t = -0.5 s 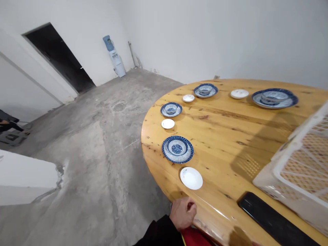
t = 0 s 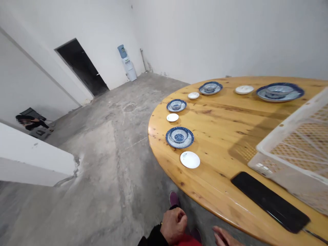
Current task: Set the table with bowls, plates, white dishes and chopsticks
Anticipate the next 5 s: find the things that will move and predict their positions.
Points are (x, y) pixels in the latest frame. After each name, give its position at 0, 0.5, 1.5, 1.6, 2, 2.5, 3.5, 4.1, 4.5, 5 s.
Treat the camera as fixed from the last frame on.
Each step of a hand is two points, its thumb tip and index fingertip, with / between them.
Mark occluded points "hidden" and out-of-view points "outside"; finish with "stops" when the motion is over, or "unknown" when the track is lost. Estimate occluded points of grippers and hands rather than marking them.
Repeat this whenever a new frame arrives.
left hand: (183, 218)/(187, 223) (159, 194)/(162, 196) (129, 140)/(130, 144) (128, 136)/(130, 139) (134, 126)/(136, 128) (137, 107)/(139, 109) (160, 87)/(160, 91) (178, 75)/(178, 79) (190, 71)/(190, 75) (210, 66)/(207, 69)

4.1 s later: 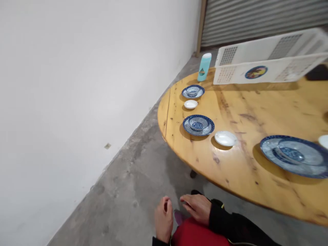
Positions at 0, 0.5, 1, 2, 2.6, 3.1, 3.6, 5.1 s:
blue patterned shallow bowl: (193, 91) (193, 91) (193, 91) (195, 90) (198, 115) (199, 126) (198, 127) (180, 148)
blue patterned shallow bowl: (198, 124) (198, 124) (198, 124) (198, 124) (198, 124) (197, 124) (195, 125) (177, 146)
left hand: (169, 201)/(172, 201) (158, 168)/(161, 171) (161, 134)/(162, 138) (189, 87)/(189, 91) (191, 104)/(190, 106) (194, 114)/(198, 112) (195, 115)/(198, 116) (181, 138)/(181, 143)
right hand: (184, 205)/(179, 204) (164, 170)/(161, 171) unknown

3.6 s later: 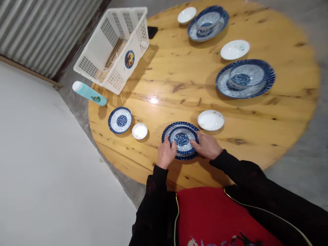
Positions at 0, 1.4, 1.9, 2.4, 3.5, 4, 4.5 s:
blue patterned shallow bowl: (182, 139) (232, 188) (321, 171) outside (259, 66) (247, 75) (240, 81)
blue patterned shallow bowl: (182, 144) (233, 194) (327, 179) outside hidden hidden hidden
blue patterned shallow bowl: (244, 77) (244, 77) (244, 77) (244, 77) (244, 77) (244, 81) (243, 85)
left hand: (174, 142)/(171, 136) (233, 192)/(227, 185) outside/(313, 169) outside (253, 75)/(244, 80) (249, 83)/(226, 86) (240, 85)/(222, 89)
right hand: (190, 139)/(192, 138) (245, 186)/(232, 176) outside/(309, 156) outside (272, 55)/(267, 60) (258, 64)/(239, 65) (247, 70)/(234, 70)

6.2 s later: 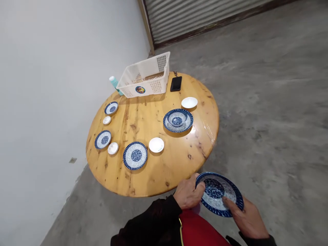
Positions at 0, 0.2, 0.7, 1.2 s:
blue patterned shallow bowl: (217, 191) (216, 170) (192, 123) (183, 117)
blue patterned shallow bowl: (218, 196) (218, 175) hidden hidden
left hand: (203, 183)/(204, 183) (201, 166)/(199, 167) (178, 125)/(176, 123) (173, 120)/(171, 119)
right hand: (223, 195)/(222, 197) (222, 172)/(223, 176) (194, 122)/(195, 124) (188, 117)/(189, 117)

